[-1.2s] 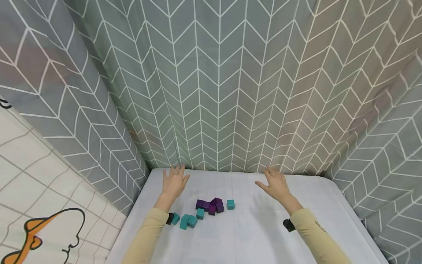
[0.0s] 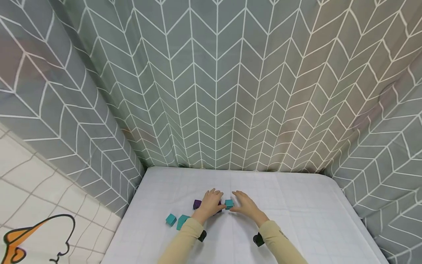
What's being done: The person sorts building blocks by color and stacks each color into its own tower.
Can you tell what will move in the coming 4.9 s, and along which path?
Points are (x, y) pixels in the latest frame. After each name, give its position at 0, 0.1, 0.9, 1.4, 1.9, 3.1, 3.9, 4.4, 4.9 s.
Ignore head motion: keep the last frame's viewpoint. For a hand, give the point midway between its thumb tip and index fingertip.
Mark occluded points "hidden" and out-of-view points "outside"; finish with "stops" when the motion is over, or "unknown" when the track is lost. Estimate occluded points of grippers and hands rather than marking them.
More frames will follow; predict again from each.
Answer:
teal cube block: (229, 204) (229, 204) (230, 204) (230, 200) (222, 189) (204, 222) (198, 238) stops
left hand: (223, 202) (225, 204) (227, 208) (228, 203) (220, 193) (202, 226) (196, 242) (196, 246) (196, 246)
right hand: (230, 203) (230, 204) (229, 208) (229, 203) (221, 192) (202, 228) (196, 242) stops

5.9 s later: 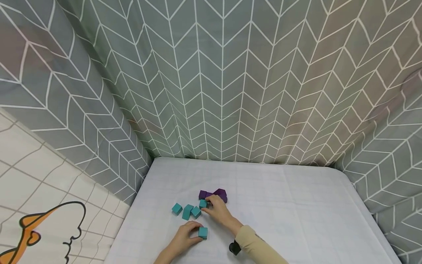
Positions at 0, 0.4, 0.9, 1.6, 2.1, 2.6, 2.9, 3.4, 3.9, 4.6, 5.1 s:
teal cube block: (203, 204) (203, 205) (204, 205) (206, 205) (212, 223) (210, 235) stops
right hand: (202, 207) (202, 207) (203, 208) (206, 208) (212, 227) (210, 238) (210, 239) (207, 238) (197, 219) (192, 213) (194, 218)

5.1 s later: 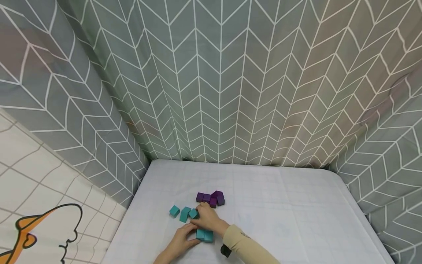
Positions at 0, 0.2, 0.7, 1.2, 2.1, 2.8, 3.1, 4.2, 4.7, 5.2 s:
teal cube block: (193, 213) (194, 214) (194, 212) (195, 210) (195, 199) (199, 224) (198, 230) stops
right hand: (192, 219) (192, 220) (193, 219) (195, 215) (195, 203) (198, 229) (198, 235) (199, 238) (199, 238) (197, 229)

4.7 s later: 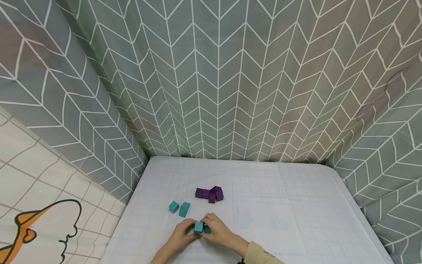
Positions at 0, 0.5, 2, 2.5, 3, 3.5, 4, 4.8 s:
teal cube block: (173, 206) (173, 206) (172, 206) (172, 208) (172, 206) (174, 187) (176, 176) (205, 184)
right hand: (198, 232) (196, 224) (170, 213) (172, 214) (174, 211) (175, 191) (177, 180) (203, 188)

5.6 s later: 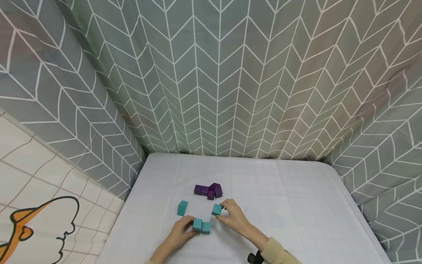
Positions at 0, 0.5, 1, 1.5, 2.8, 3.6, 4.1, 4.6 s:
teal cube block: (217, 210) (212, 225) (207, 225) stops
right hand: (215, 215) (210, 231) (206, 231) (205, 232) (196, 194) (177, 208) (178, 213) (184, 209)

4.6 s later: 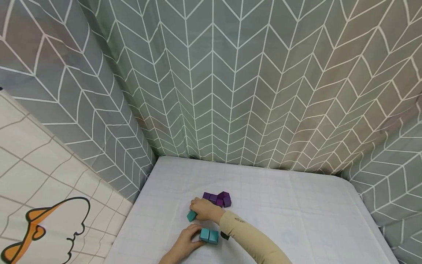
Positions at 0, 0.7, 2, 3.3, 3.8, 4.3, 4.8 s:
teal triangular prism block: (192, 215) (202, 181) (208, 233) (209, 236) stops
left hand: (204, 239) (204, 240) (205, 240) (203, 239) (204, 240) (192, 222) (195, 182)
right hand: (192, 216) (203, 185) (208, 237) (209, 242) (208, 241) (209, 220) (210, 185)

